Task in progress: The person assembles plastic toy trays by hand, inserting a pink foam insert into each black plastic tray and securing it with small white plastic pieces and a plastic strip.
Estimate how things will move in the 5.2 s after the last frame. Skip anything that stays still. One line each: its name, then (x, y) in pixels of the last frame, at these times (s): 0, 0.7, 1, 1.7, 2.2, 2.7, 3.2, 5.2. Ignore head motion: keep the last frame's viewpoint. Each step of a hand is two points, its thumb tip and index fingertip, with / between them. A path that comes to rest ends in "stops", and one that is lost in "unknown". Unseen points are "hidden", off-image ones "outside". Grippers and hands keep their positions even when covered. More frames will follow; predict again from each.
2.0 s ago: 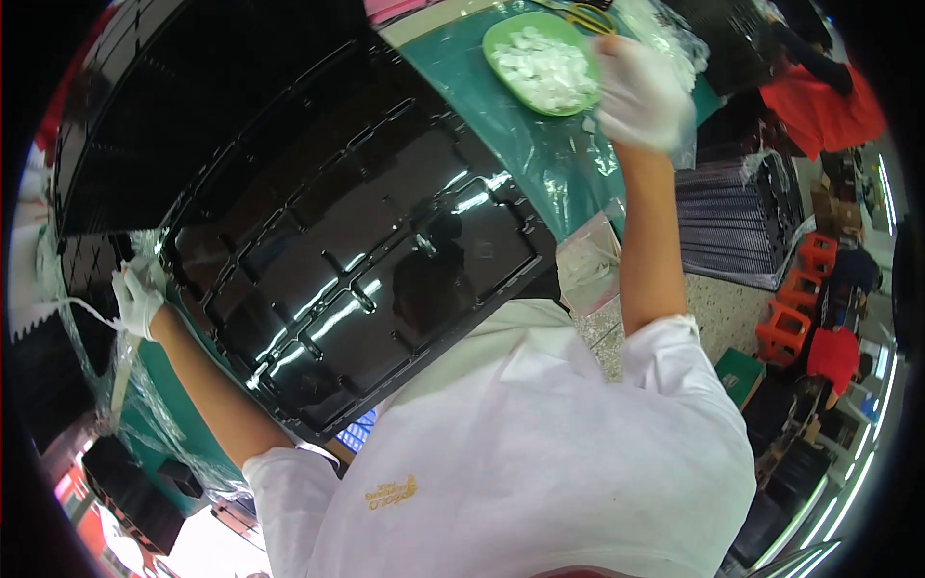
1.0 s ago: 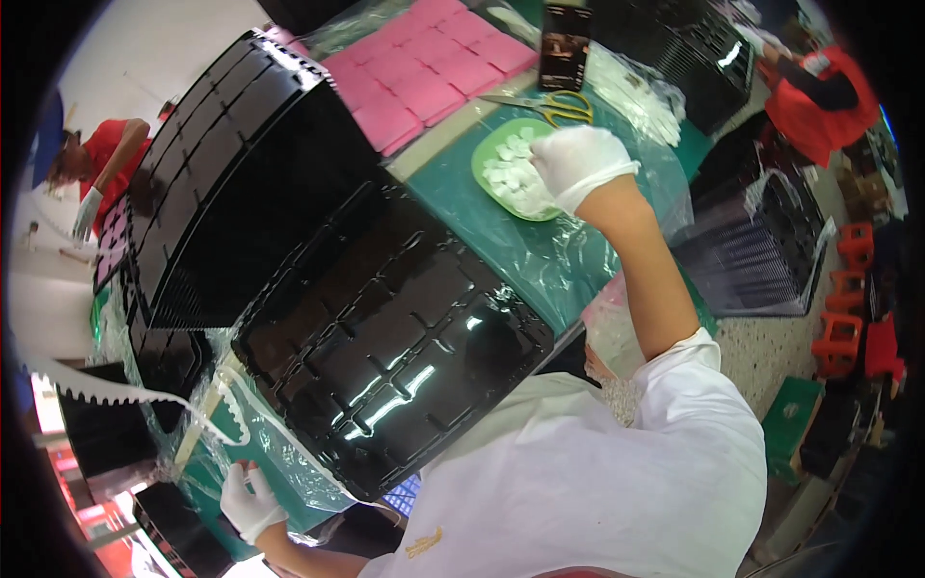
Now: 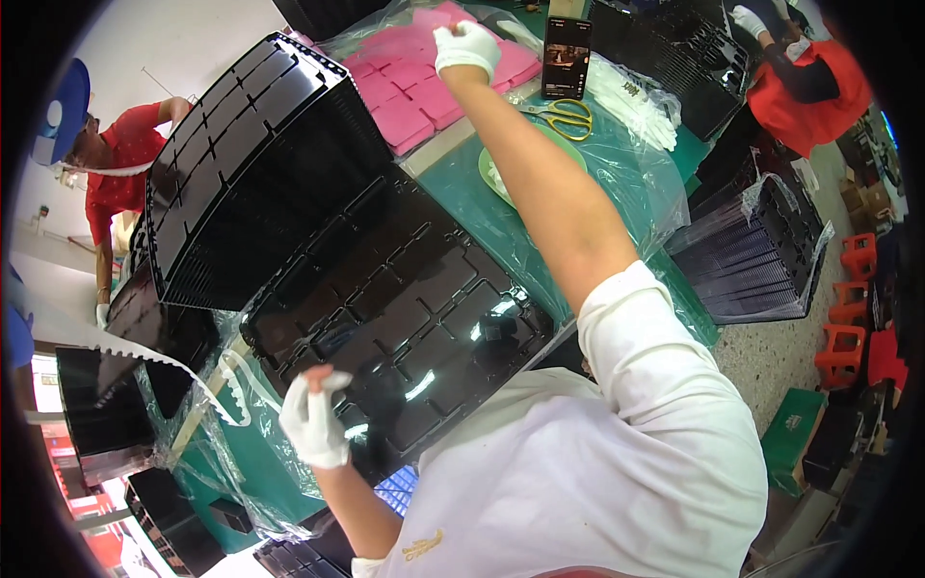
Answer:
pink foam insert: (419, 69) (514, 264) (499, 284) (502, 296) (493, 294) (459, 320) (373, 361) (367, 334)
left hand: (319, 381)/(325, 367) (357, 303)/(411, 301) (316, 393)/(419, 354) (403, 313)/(403, 308) (396, 338)/(391, 330) (319, 390)/(321, 393) (277, 453)/(272, 435) (306, 391)/(308, 392)
right hand: (433, 31)/(444, 32) (487, 412)/(475, 408) (491, 435)/(486, 430) (590, 280)/(586, 278) (564, 227)/(586, 225) (576, 263)/(575, 246) (462, 269)/(439, 239) (446, 251)/(458, 238)

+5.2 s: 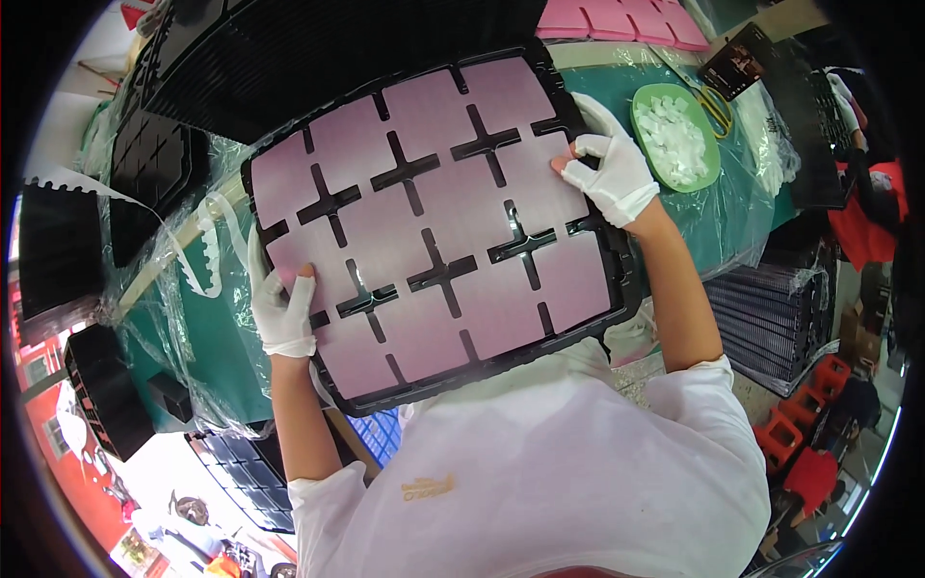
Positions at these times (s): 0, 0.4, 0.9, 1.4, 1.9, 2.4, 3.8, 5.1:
left hand: (306, 268)/(308, 269) (312, 271)/(309, 278) (310, 283)/(302, 287) (298, 287)/(295, 284) (297, 293)/(294, 293) stops
right hand: (556, 166)/(572, 159) (562, 161)/(580, 154) (571, 170)/(584, 165) (578, 179)/(590, 174) stops

